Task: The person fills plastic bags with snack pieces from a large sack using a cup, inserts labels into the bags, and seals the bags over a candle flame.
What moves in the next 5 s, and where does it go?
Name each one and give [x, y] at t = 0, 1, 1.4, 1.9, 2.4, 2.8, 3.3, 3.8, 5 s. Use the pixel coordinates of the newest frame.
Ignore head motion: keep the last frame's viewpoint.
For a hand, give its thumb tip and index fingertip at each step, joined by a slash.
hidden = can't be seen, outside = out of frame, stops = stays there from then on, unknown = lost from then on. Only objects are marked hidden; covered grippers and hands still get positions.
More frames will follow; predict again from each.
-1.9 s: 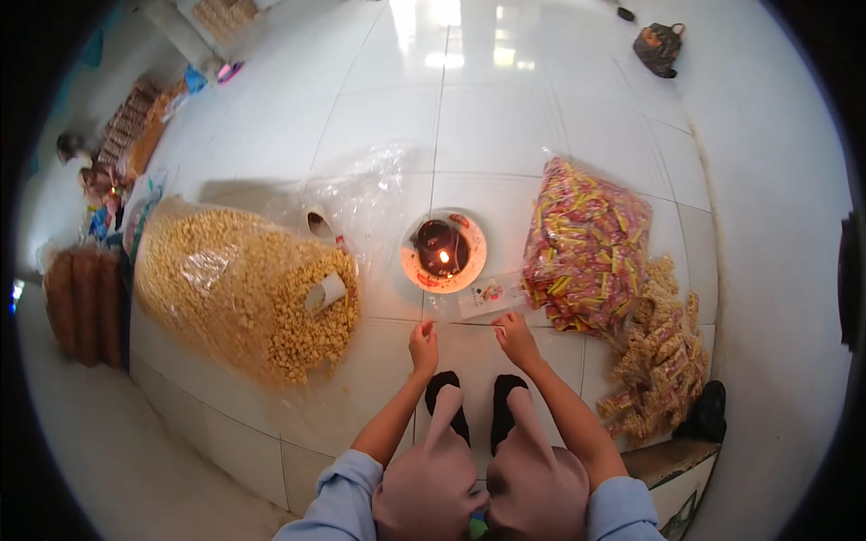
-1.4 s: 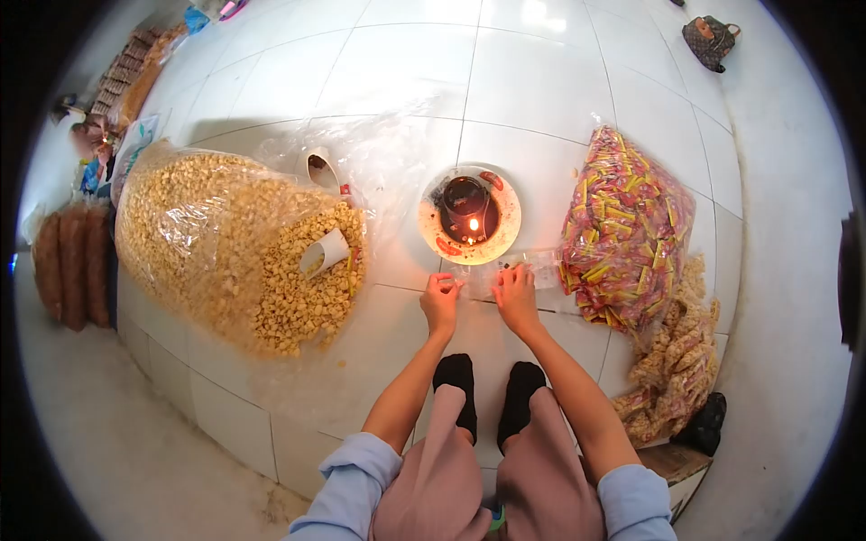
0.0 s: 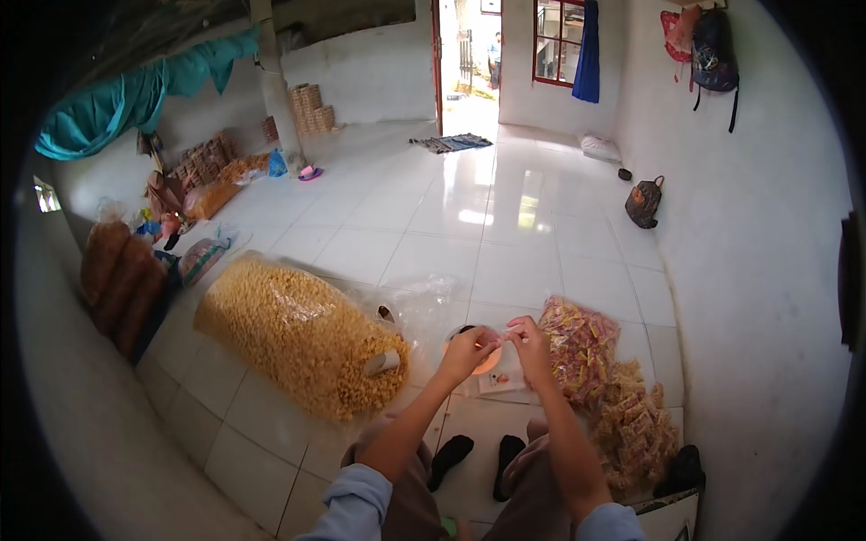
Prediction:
small clear plastic bag: [499, 341] [491, 346] [487, 349] [482, 343] [489, 346] [492, 351] [427, 350] [358, 377] [352, 383]
left hand: [498, 346]/[496, 337] [488, 346]/[482, 339] [467, 346]/[464, 340] [460, 336]/[453, 340] [485, 356]/[478, 315] [491, 356]/[491, 334] [429, 349]/[420, 335] [370, 374]/[362, 373] [359, 379]/[351, 378]
right hand: [506, 333]/[511, 327] [514, 344]/[500, 336] [518, 346]/[511, 335] [520, 339]/[514, 330] [509, 344]/[503, 335] [496, 350]/[494, 341] [462, 322]/[457, 318] [395, 362]/[389, 351] [383, 362]/[370, 345]

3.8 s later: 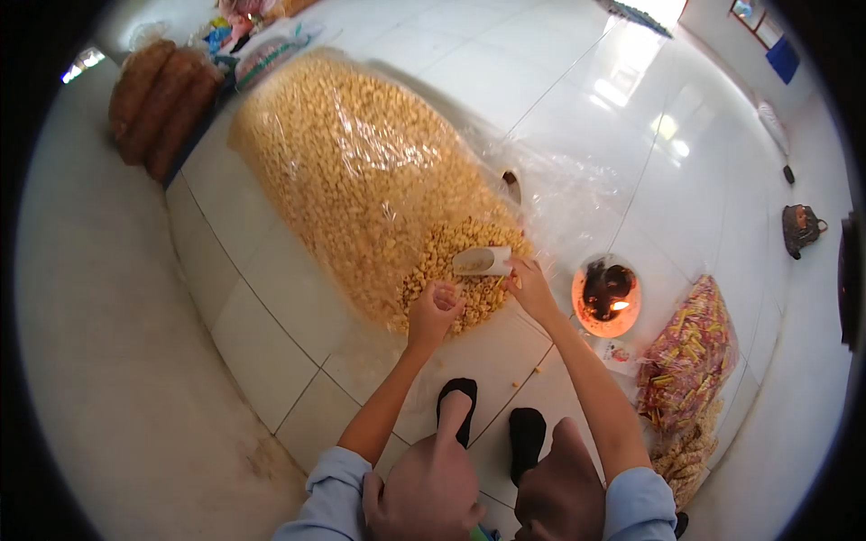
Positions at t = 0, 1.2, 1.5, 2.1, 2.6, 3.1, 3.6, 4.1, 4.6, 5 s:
small clear plastic bag: [444, 298] [429, 294] [452, 263] [458, 259] [425, 271] [418, 277] [438, 262] [440, 261] [440, 255] [451, 254]
white plastic scoop cup: [483, 261] [477, 257] [486, 221] [470, 224] [493, 247] [477, 270] [475, 226] [459, 229] [491, 244] [495, 259]
left hand: [465, 301]/[452, 292] [443, 292]/[430, 285] [467, 268]/[451, 252] [471, 264]/[454, 244] [446, 268]/[434, 255] [437, 271]/[424, 259] [455, 266]/[440, 249] [459, 263]/[439, 245] [456, 264]/[439, 242] [462, 265]/[444, 238]
right hand: [507, 284]/[505, 263] [488, 273]/[478, 241] [520, 235]/[503, 194] [520, 226]/[478, 198] [530, 244]/[505, 222] [493, 280]/[478, 252] [507, 235]/[492, 201] [503, 229]/[470, 203] [510, 262]/[508, 228] [449, 264]/[458, 236]

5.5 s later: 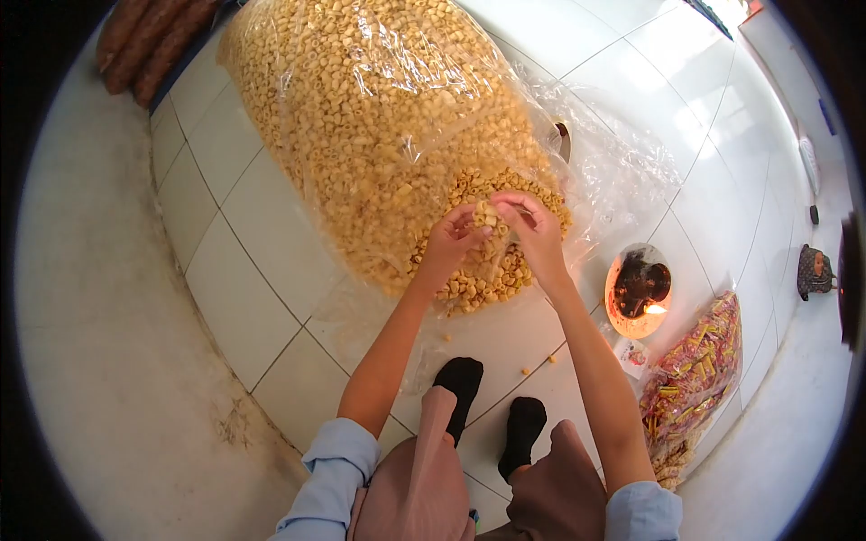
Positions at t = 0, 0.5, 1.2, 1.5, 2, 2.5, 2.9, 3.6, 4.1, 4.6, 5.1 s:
small clear plastic bag: [487, 227] [485, 234] [491, 237] [498, 226] [540, 218] [770, 441] hidden hidden [726, 463] [680, 396] [663, 395]
left hand: [489, 228]/[481, 204] [484, 224]/[481, 222] [483, 225]/[483, 220] [489, 217]/[485, 197] [525, 187]/[530, 184] [742, 446]/[761, 409] [748, 533]/[761, 510] outside/[758, 529] [703, 478]/[724, 445] [679, 409]/[682, 395] [662, 408]/[666, 392]
right hand: [498, 210]/[499, 199] [496, 228]/[496, 223] [507, 223]/[503, 217] [514, 212]/[513, 201] [568, 205]/[562, 196] unknown

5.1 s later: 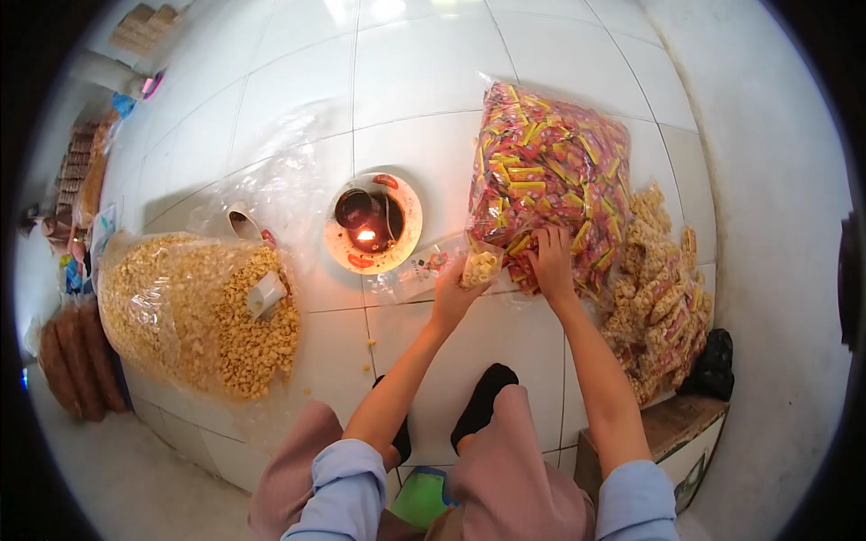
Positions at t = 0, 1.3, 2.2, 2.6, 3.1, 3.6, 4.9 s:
small clear plastic bag: [479, 268] outside [188, 493] [183, 502] [163, 440] [158, 405] [237, 367]
left hand: [493, 279]/[482, 260] [290, 534]/[237, 490] [214, 492]/[173, 448] [210, 510]/[177, 463] [176, 461]/[153, 417] [160, 412]/[158, 400] [218, 365]/[225, 366]

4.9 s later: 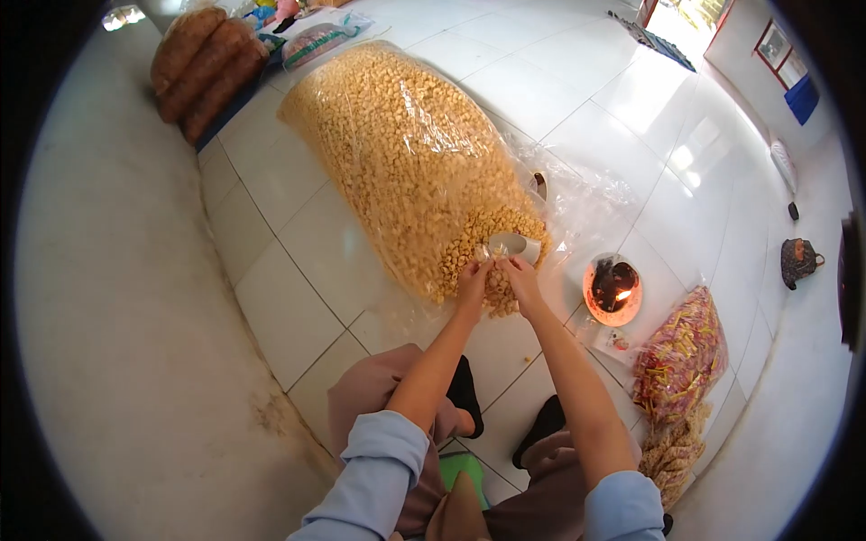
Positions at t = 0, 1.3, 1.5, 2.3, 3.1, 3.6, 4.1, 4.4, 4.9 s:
small clear plastic bag: [497, 275] [515, 249] [568, 276] [673, 370] [661, 361] [655, 331] [644, 345] [664, 354] [667, 355]
red and yellow label sachet: hidden hidden hidden hidden hidden hidden [647, 340] [665, 354] [668, 357]
left hand: [491, 258]/[492, 264] [502, 219]/[504, 216] [566, 237]/[567, 227] [695, 330]/[694, 325] [674, 322]/[668, 321] [658, 308]/[649, 309] [655, 307]/[649, 308] [679, 308]/[676, 298] [677, 313]/[679, 292]
right hand: [500, 258]/[497, 263] [523, 219]/[521, 218] [594, 246]/[591, 242] [705, 344]/[701, 338] [689, 339]/[687, 337] [649, 340]/[675, 327] [664, 328]/[672, 326] [692, 330]/[693, 328] [698, 332]/[699, 330]

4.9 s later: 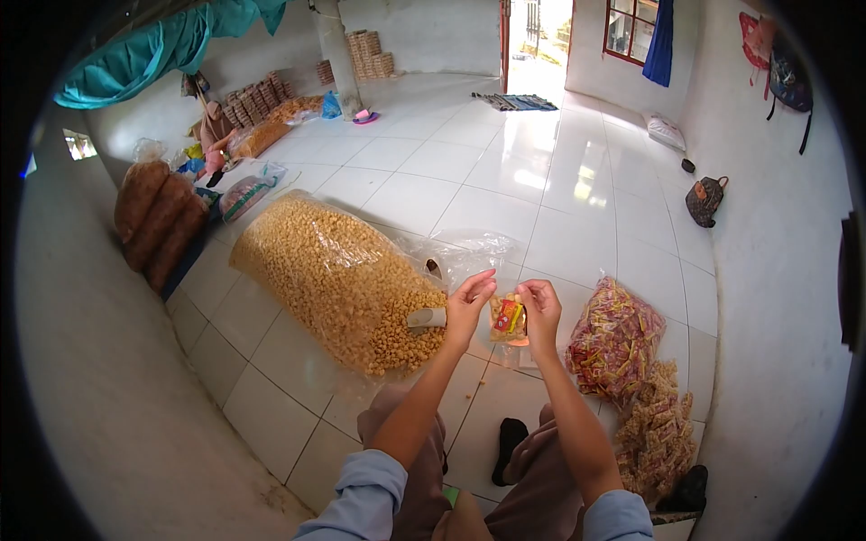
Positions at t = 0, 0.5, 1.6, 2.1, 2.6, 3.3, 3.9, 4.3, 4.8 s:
small clear plastic bag: [507, 314] [507, 312] [505, 306] [505, 313] [502, 317] [532, 333] [520, 354] [522, 352] [525, 345]
red and yellow label sachet: [509, 315] [509, 312] [506, 306] [507, 315] [504, 320] [534, 325] [521, 352] [522, 349] [524, 341]
left hand: [493, 285]/[492, 273] [487, 283]/[476, 279] [491, 288]/[487, 283] [488, 290]/[486, 285] [501, 301]/[498, 294] [527, 298]/[526, 299] [511, 336]/[511, 338] stops
right hand: [520, 288]/[523, 288] [524, 285]/[528, 286] [526, 291]/[526, 283] [524, 294]/[524, 289] [516, 300]/[519, 299] [551, 298]/[544, 300] [527, 333]/[525, 336] [524, 333]/[522, 336] [526, 327]/[524, 329]

